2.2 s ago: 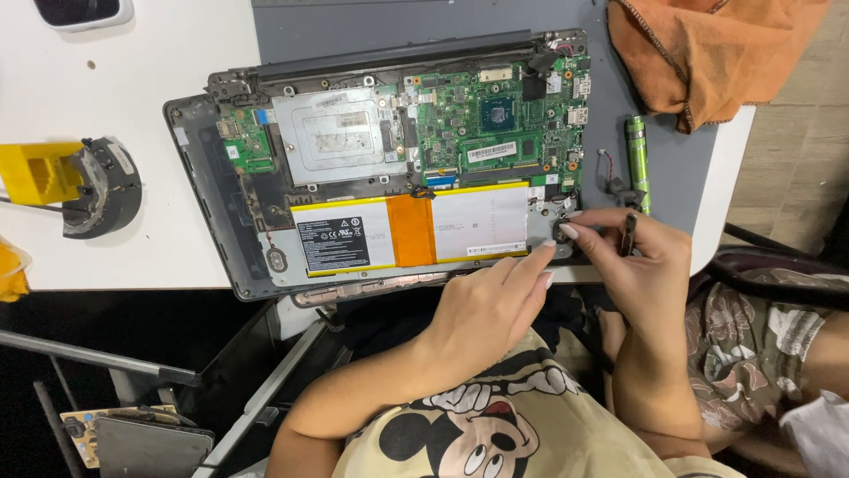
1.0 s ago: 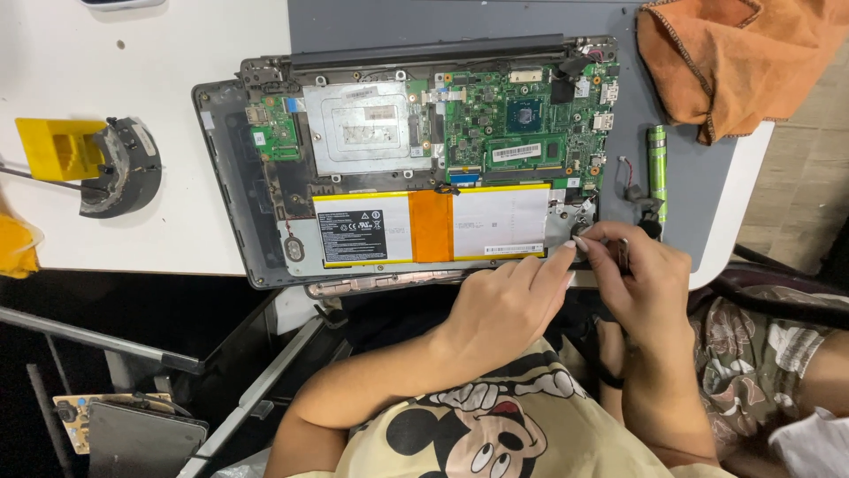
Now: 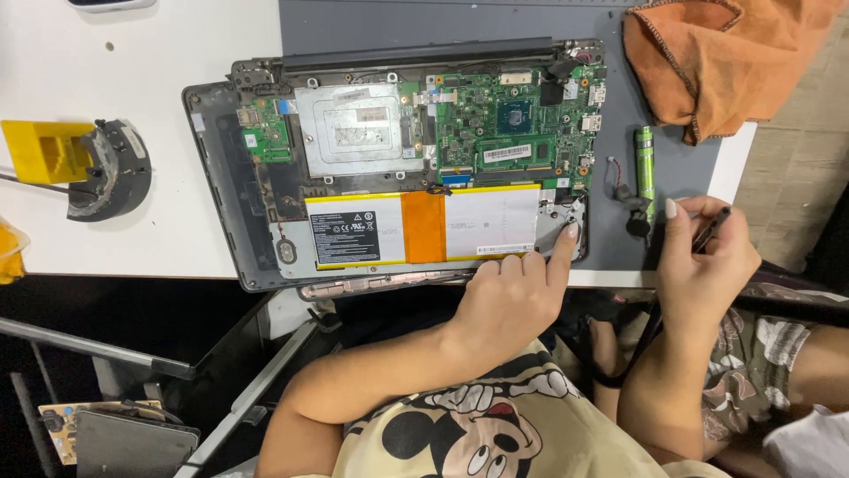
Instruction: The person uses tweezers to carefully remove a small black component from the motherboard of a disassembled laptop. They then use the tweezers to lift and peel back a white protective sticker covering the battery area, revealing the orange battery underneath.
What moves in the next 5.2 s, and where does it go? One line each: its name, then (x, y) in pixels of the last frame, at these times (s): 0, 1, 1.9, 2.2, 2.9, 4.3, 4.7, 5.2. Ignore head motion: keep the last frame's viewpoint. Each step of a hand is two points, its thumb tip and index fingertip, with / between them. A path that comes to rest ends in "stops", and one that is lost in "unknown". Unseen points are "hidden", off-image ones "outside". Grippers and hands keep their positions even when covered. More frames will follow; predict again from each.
metal tweezers: (703, 239) hidden (631, 269) (623, 269) (640, 249) hidden (692, 280) (684, 243)
left hand: (531, 265)/(571, 233) (525, 265)/(571, 232) (544, 248)/(538, 256) (552, 250)/(552, 248) (550, 235)/(546, 241) (552, 249)/(576, 233) (579, 272)/(583, 229) (581, 266)/(582, 222)
right hand: (678, 202)/(684, 213) (682, 228)/(669, 234) (583, 248)/(599, 228) (573, 251)/(586, 230) (586, 237)/(591, 233) (586, 249)/(583, 236) (721, 231)/(661, 231) (665, 220)/(616, 239)

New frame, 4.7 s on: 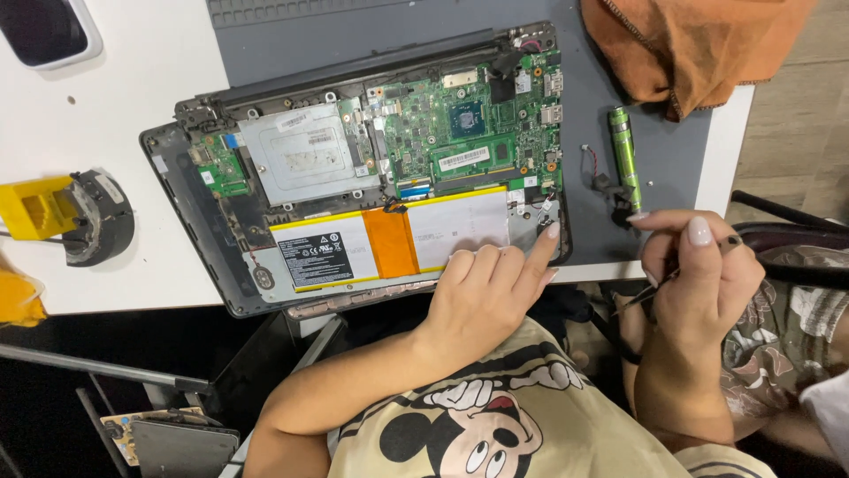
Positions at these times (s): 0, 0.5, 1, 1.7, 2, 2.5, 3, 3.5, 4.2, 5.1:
metal tweezers: (674, 275) (664, 235) (623, 270) (568, 291) (578, 285) (589, 264) (600, 243) (612, 221) (604, 211) (584, 206)
small black oval speaker: (549, 236) (548, 231) (551, 233) (546, 230) (545, 228) (535, 222) (533, 225) (540, 229) (545, 237) (537, 227)
left hand: (555, 272)/(552, 228) (557, 265)/(553, 219) (541, 256)/(554, 222) (516, 258)/(523, 232) (516, 258)/(534, 226) (514, 247)/(529, 224) (513, 240)/(524, 220) (507, 248)/(520, 229) (510, 264)/(475, 272) (518, 244)/(489, 258)
right hand: (701, 221)/(640, 222) (640, 212)/(592, 234) (568, 254)/(568, 231) (558, 267)/(541, 237) (557, 258)/(552, 224) (555, 252)/(540, 220) (552, 240)/(552, 226) (547, 218)/(568, 198) (541, 233)/(575, 211) (535, 227)/(615, 231)

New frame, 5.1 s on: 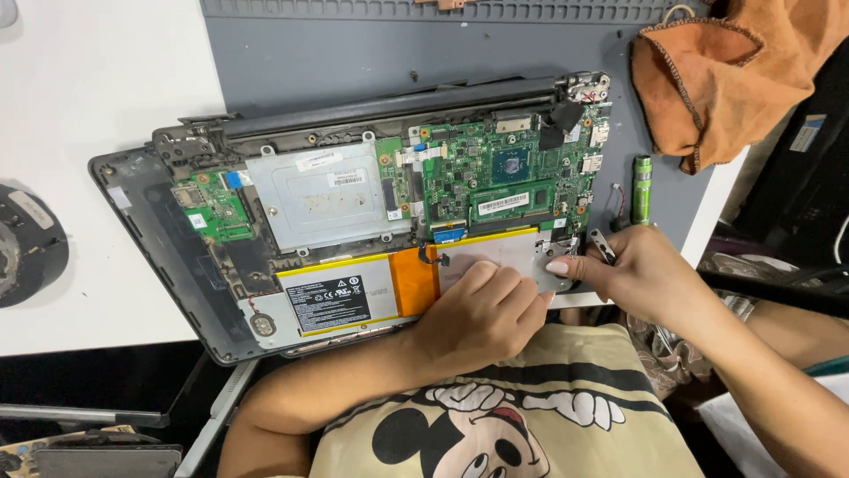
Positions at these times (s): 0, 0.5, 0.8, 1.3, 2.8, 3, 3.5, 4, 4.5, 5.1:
metal tweezers: (606, 251) (611, 262) (614, 266) (630, 299) (658, 342) (662, 340) (661, 309) (679, 306) (677, 289) (670, 288)
left hand: (552, 293)/(520, 305) (553, 299)/(519, 315) (534, 298)/(518, 320) (536, 301)/(519, 320) (588, 361)/(526, 354) (595, 351)/(558, 349) (612, 334)/(577, 329) (592, 253)/(601, 255) (582, 266)/(593, 263) (592, 283)/(591, 268)
right hand: (553, 265)/(637, 280) (552, 264)/(627, 295) (561, 261)/(601, 305) (564, 259)/(599, 304) (717, 326)/(666, 333) (664, 347)/(653, 328) (635, 314)/(621, 305) (662, 305)/(662, 299) (657, 287)/(657, 281) (650, 282)/(646, 277)

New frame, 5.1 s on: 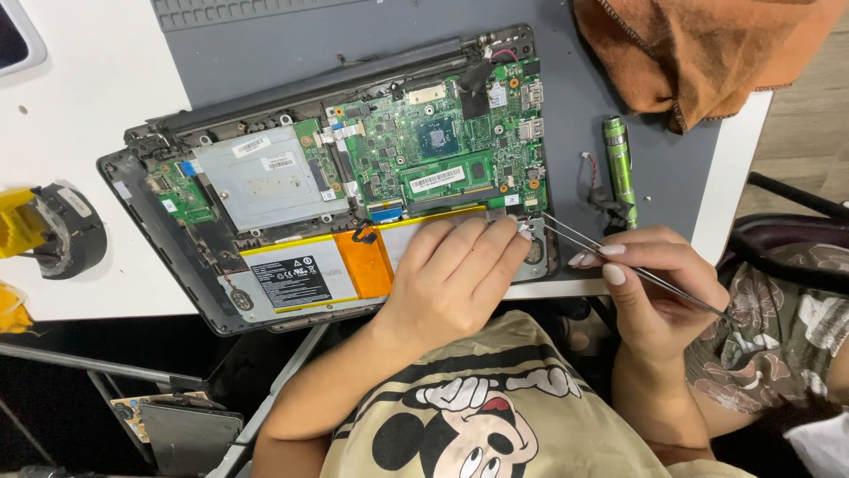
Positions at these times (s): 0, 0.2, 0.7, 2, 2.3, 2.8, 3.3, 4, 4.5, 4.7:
metal tweezers: (634, 267) (629, 269) (626, 273) (656, 260) (649, 245) (653, 236) (671, 222) (661, 216) (647, 214) (624, 219)
left hand: (513, 256)/(522, 242) (518, 262)/(523, 244) (525, 260)/(528, 243) (523, 242)/(520, 246) (520, 221)/(534, 213) (525, 219)/(515, 208) (528, 222)/(531, 214) (521, 199)/(525, 196) (497, 190)/(507, 190) (501, 197)/(513, 199)
right hand: (608, 259)/(608, 254) (605, 257)/(603, 254) (605, 262)/(603, 257) (634, 248)/(635, 247) (632, 234)/(633, 236) (634, 227)/(635, 228) (646, 213)/(647, 210) (646, 228)/(655, 223) (684, 214)/(661, 223) (643, 238)/(636, 222)

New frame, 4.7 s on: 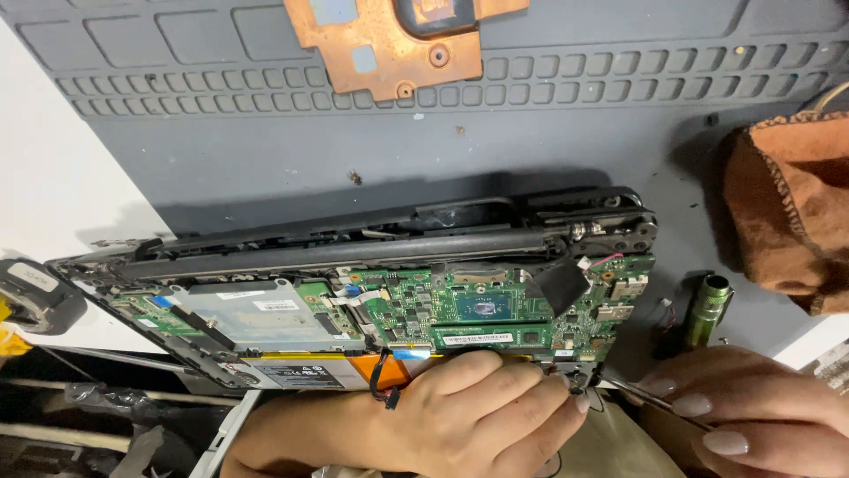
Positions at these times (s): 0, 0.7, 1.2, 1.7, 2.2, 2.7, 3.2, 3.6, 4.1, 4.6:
metal tweezers: (710, 428) (724, 429) (706, 444) (724, 455) outside (720, 470) (722, 461) (718, 447) (722, 441) outside
left hand: (569, 425)/(580, 400) (555, 450)/(573, 395) (545, 443)/(559, 414) (529, 453)/(537, 439) (528, 444)/(531, 441) (560, 431)/(547, 428) (564, 434)/(551, 430) (560, 418)/(534, 434) (566, 428)/(546, 430) (569, 416)/(547, 431)
right hand: (732, 477)/(726, 441) (743, 469)/(701, 418) (695, 463)/(685, 424) outside/(722, 440) outside/(683, 464) outside/(717, 438) outside/(718, 432) (711, 451)/(696, 407) (711, 437)/(700, 397) outside/(699, 439)

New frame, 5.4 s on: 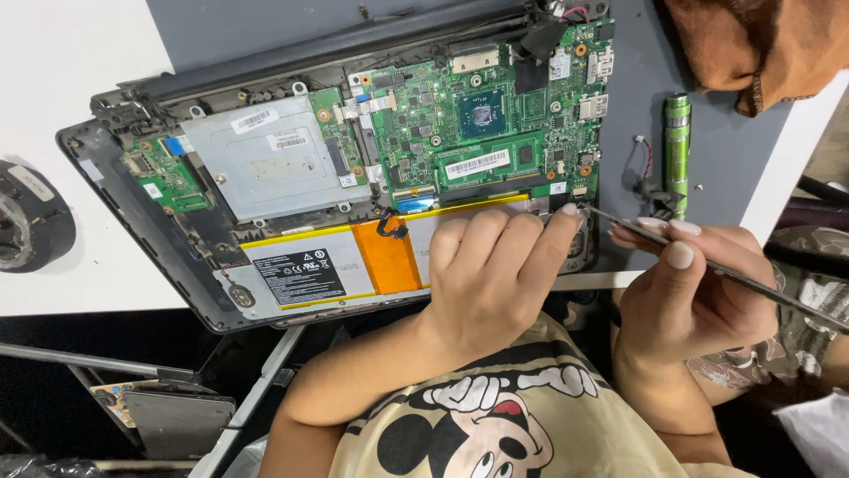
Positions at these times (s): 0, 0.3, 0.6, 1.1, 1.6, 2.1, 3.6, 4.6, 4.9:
metal tweezers: (719, 270) (716, 274) (707, 279) (691, 280) (683, 279) (684, 282) (717, 212) (718, 209) (715, 215)
left hand: (562, 225)/(567, 212) (564, 227)/(572, 211) (577, 216)/(565, 210) (575, 210)/(575, 184) (572, 214)/(573, 184) (567, 206)/(575, 191) (557, 194)/(573, 184) stops
right hand: (689, 245)/(683, 238) (692, 250)/(688, 237) (690, 263)/(687, 243) (679, 275)/(678, 253) (670, 278)/(669, 256) (676, 280)/(675, 264) (698, 223)/(695, 221) (688, 226)/(699, 202) (683, 227)/(697, 210)

